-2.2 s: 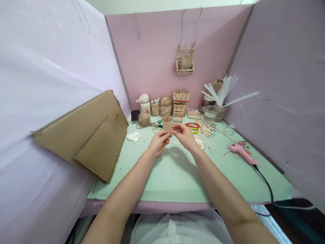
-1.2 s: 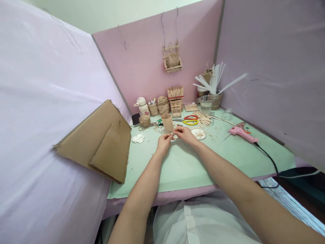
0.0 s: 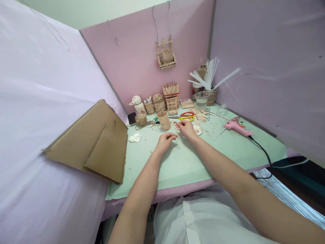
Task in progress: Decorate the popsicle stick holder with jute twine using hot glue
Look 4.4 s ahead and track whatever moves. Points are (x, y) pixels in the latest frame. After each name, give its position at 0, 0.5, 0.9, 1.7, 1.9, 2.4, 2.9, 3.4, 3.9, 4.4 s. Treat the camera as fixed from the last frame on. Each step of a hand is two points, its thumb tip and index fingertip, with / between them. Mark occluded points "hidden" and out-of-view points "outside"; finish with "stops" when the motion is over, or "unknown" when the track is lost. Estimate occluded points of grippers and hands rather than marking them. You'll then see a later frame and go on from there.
jute twine strand: (177, 132) (168, 132) (169, 131) (169, 132) (169, 131) (170, 131) (168, 130) (169, 131) (171, 132) (172, 132)
left hand: (175, 136)/(176, 136) (167, 131)/(169, 132) (169, 134)/(171, 133) (169, 133)/(169, 134) (168, 132)/(168, 133) (169, 131)/(169, 132) (168, 131)/(168, 131) (169, 130)/(168, 132) (172, 133)/(170, 134) (172, 133)/(171, 134)
right hand: (177, 123)/(177, 125) (169, 132)/(167, 132) (171, 129)/(171, 131) (169, 131)/(171, 128) (170, 130)/(170, 128) (171, 130)/(171, 128) (169, 130)/(169, 131) (168, 129)/(169, 131) (170, 127)/(172, 129) (175, 121)/(177, 124)

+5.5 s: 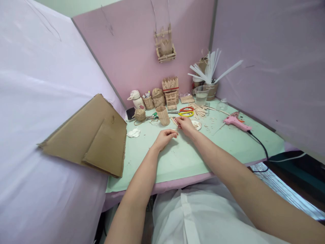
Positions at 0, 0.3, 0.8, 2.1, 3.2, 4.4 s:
jute twine strand: (177, 129) (175, 128) (166, 127) stops
left hand: (178, 134)/(178, 136) (173, 130)/(174, 131) (166, 127)/(168, 128) (168, 128)/(167, 129) (165, 126)/(165, 127) (169, 127)/(169, 128)
right hand: (174, 117)/(177, 121) (175, 119)/(175, 117) (168, 127)/(167, 128) (168, 126)/(169, 123) (169, 126)/(168, 126) (168, 125)/(168, 126)

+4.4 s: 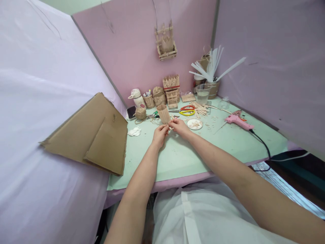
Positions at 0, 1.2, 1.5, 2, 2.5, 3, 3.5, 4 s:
right hand: (169, 123)/(169, 125) (173, 114)/(174, 120) (168, 119)/(169, 124) (172, 118)/(175, 121) (174, 118)/(174, 117) (168, 126)/(167, 127) (169, 123)/(170, 124) (169, 123)/(170, 121)

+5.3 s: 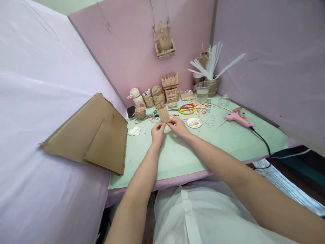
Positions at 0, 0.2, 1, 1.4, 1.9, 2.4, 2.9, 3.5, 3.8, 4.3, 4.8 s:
jute twine strand: (166, 123) (166, 123) (166, 125) (167, 124) (171, 126) (170, 126) (171, 124) (170, 125) (176, 126) (167, 123) (168, 123)
left hand: (165, 124)/(165, 124) (165, 124)/(166, 125) (166, 124)/(165, 125) (168, 125)/(165, 124) (170, 126)/(166, 125) (169, 126)/(166, 125) (170, 125)/(169, 126) (170, 125)/(171, 125) (175, 128)/(175, 129) (166, 124)/(166, 124) (167, 125)/(168, 125)
right hand: (169, 123)/(167, 125) (168, 123)/(167, 125) (168, 124)/(167, 126) (167, 124)/(167, 125) (173, 118)/(174, 121) (172, 116)/(174, 119) (172, 113)/(172, 119) (168, 120)/(171, 122) (174, 116)/(175, 119) (170, 123)/(167, 119) (169, 122)/(169, 124)

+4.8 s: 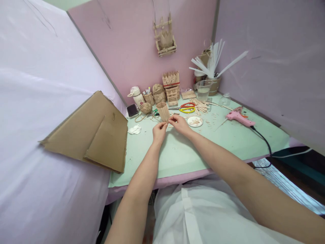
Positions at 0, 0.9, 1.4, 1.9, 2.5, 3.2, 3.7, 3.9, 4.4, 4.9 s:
right hand: (169, 121)/(169, 122) (168, 121)/(170, 122) (168, 121)/(170, 121) (168, 122)/(169, 119) (169, 122)/(170, 122) (169, 124)/(169, 124) (168, 122)/(169, 124) (169, 121)/(170, 122) (173, 115)/(175, 117) (169, 115)/(170, 122)

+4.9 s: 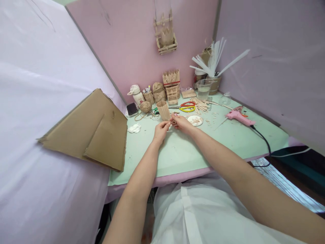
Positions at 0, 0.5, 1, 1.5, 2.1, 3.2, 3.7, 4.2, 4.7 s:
left hand: (171, 122)/(172, 124) (176, 126)/(176, 129) (167, 121)/(168, 122) (167, 121)/(169, 122) (169, 122)/(171, 122) (168, 122)/(167, 122) stops
right hand: (169, 114)/(169, 121) (171, 116)/(174, 119) (171, 122)/(168, 120) stops

